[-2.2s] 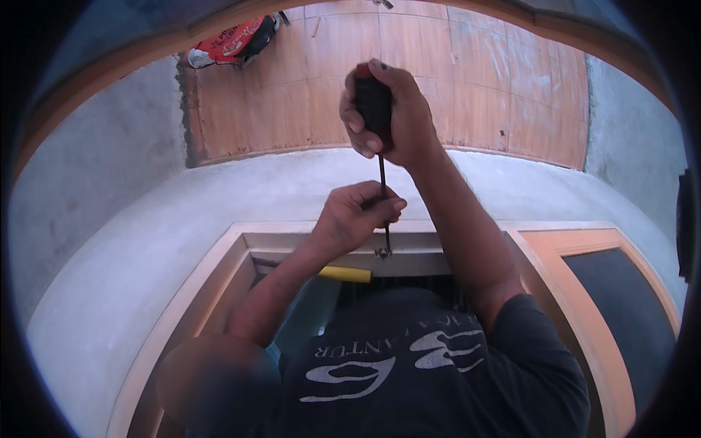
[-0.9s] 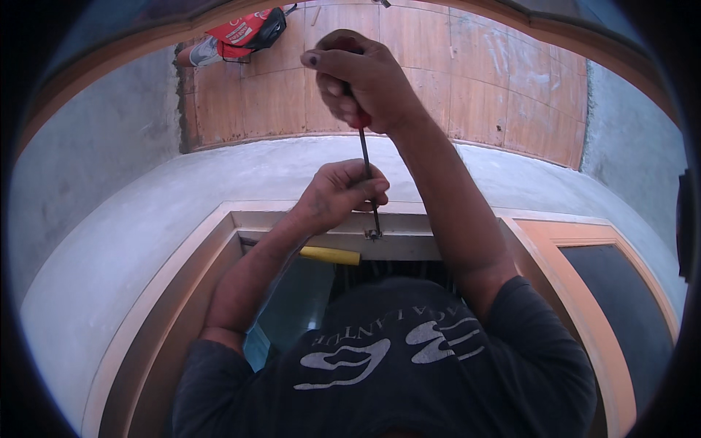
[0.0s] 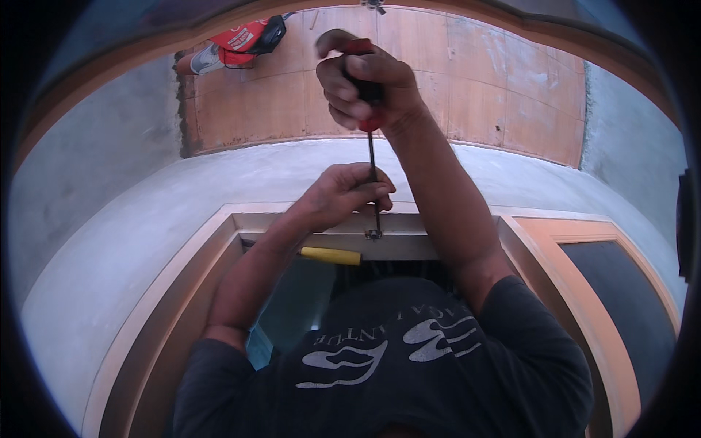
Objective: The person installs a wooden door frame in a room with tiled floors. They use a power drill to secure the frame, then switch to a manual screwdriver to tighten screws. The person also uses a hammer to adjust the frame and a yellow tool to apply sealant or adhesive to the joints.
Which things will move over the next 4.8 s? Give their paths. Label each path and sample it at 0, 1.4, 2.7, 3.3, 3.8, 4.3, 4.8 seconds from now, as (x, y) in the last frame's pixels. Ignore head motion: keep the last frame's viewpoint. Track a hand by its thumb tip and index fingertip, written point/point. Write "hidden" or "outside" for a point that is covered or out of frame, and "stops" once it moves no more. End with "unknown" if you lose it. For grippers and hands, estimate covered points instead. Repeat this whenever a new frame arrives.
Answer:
left hand: (385, 186)/(389, 190) (389, 186)/(392, 190) (381, 199)/(379, 195) (385, 196)/(382, 193) (389, 207)/(386, 204) (383, 203)/(383, 201) (304, 164)/(303, 136)
right hand: (341, 56)/(322, 59) (346, 44)/(354, 56) (336, 61)/(335, 58) (338, 53)/(339, 51) (348, 58)/(353, 64) (318, 64)/(337, 65) (329, 75)/(339, 74)

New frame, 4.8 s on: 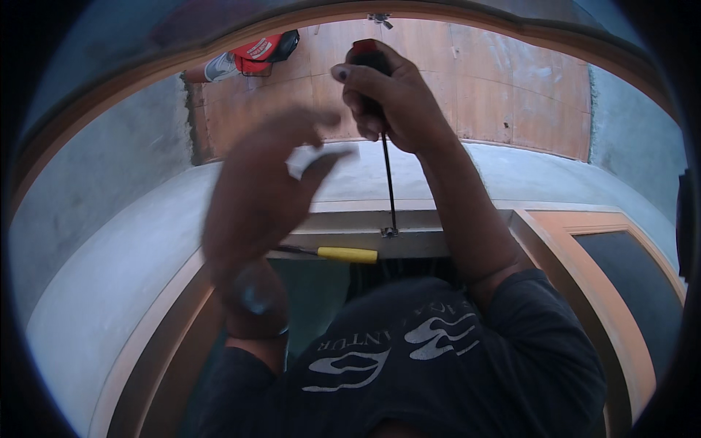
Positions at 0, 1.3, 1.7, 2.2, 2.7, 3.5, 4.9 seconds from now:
red and black screwdriver: (378, 114) (458, 347) (446, 315) (409, 235) (464, 405) (174, 346) (170, 384)
wood-framed glass window sash: (350, 4) outside outside (386, 1) outside outside outside
left hand: (319, 161)/(317, 135) (268, 240)/(220, 230) (277, 254)/(229, 235) (267, 267)/(236, 255) (304, 316)/(282, 294) (227, 374)/(252, 327) (197, 399)/(213, 370)
right hand: (340, 74)/(349, 74) (432, 339)/(435, 342) (405, 306)/(415, 310) (369, 235)/(380, 235) (426, 425)/(440, 401) (416, 214)/(427, 194) (398, 177)/(403, 175)

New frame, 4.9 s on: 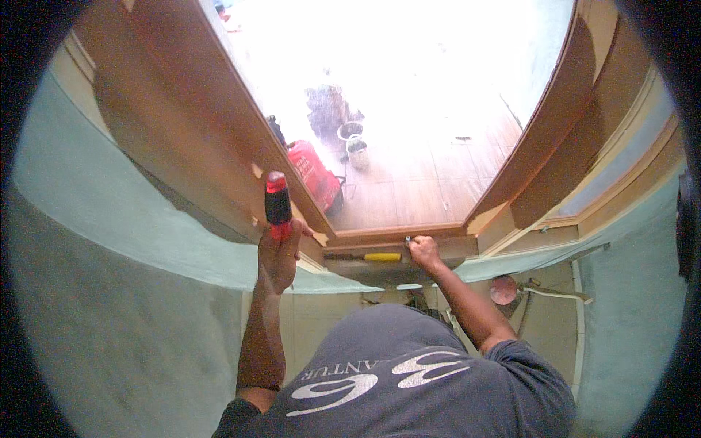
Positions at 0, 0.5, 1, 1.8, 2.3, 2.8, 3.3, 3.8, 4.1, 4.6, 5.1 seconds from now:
red and black screwdriver: (279, 214) (277, 211) (285, 216) (289, 201) (274, 191) (276, 187) (298, 190) (342, 226) (348, 231) (330, 253) (331, 276)
wood-framed glass window sash: (396, 109) (396, 132) (402, 124) (395, 101) (392, 122) (395, 124) (401, 128) (406, 125) (408, 125) (407, 130) (406, 130)
left hand: (296, 220)/(305, 233) (291, 218)/(296, 229) (296, 224)/(296, 230) (296, 214)/(301, 214) (291, 206)/(295, 205) (285, 203)/(294, 204) (305, 212)/(303, 207) (331, 238)/(334, 231) (336, 244)/(338, 241) (329, 263)/(324, 273) (330, 286)/(326, 293)

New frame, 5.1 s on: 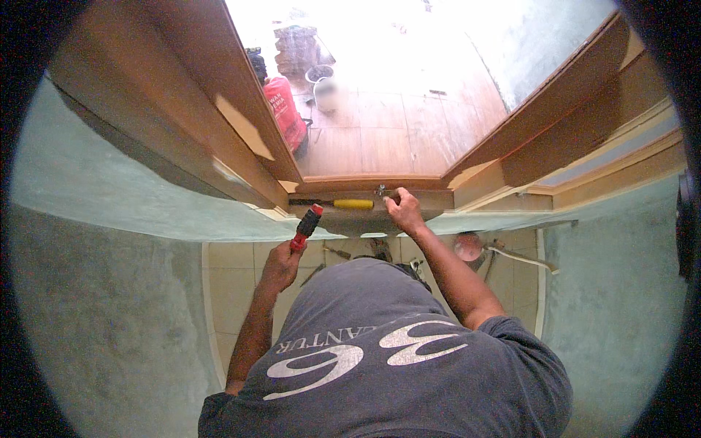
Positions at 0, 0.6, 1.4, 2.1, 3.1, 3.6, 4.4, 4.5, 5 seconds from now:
red and black screwdriver: (306, 230) (306, 236) (309, 237) (307, 240) (313, 235) (314, 239) (319, 245) stops
wood-framed glass window sash: (392, 79) (388, 84) (390, 79) (376, 50) (374, 68) (372, 69) (384, 77) (383, 77) (387, 83)
left hand: (305, 242)/(300, 249) (305, 248)/(298, 257) (308, 250)/(302, 256) (307, 251)/(304, 254) (312, 249)/(309, 251) (312, 252)/(310, 253) (317, 257)/(314, 260) stops
right hand: (386, 198)/(390, 198) (387, 196)/(387, 192) (384, 194)/(386, 192) (376, 191)/(377, 192) (373, 194)/(376, 199) (373, 191)/(379, 197) (379, 194)/(383, 193) stops

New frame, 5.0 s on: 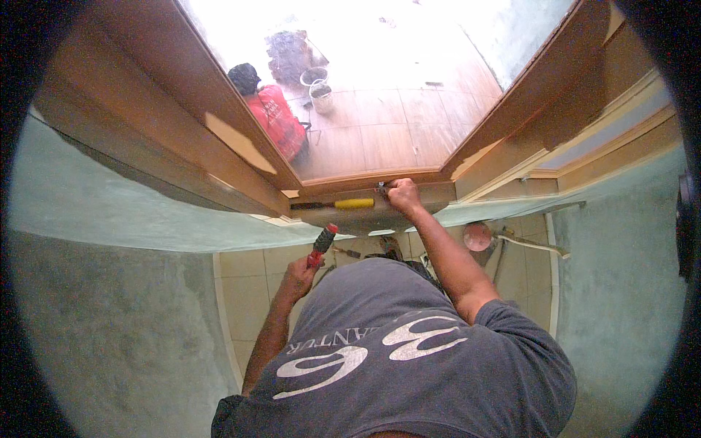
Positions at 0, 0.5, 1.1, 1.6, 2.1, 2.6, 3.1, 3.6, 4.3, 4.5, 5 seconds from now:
red and black screwdriver: (321, 247) (317, 245) (289, 203) (220, 132) (223, 176) (223, 179) (227, 176) (219, 170) (193, 267) (206, 257) (323, 269)
yellow-handled chisel: (341, 204) (341, 204) (340, 205) (352, 218) (335, 206) (331, 201) (329, 214) (329, 218) (390, 241) (391, 235) (340, 248)
wood-framed glass window sash: (372, 79) (357, 79) stops
left hand: (320, 260)/(320, 261) (317, 258)/(317, 260) (302, 214)/(315, 215) (254, 130)/(265, 148) (253, 149)/(263, 157) (255, 147)/(265, 157) (261, 145)/(269, 153) (249, 143)/(259, 153) (232, 216)/(258, 210) (248, 225)/(273, 229) (316, 286)/(316, 270)
right hand: (384, 189)/(387, 189) (396, 175)/(401, 186) (355, 214)/(352, 205) (352, 222)/(355, 218) (336, 207)/(335, 206) (332, 202)/(332, 203) (327, 219)/(328, 220) (328, 222)/(329, 220) (388, 251)/(387, 247) (387, 245)/(387, 241) (342, 259)/(341, 253)

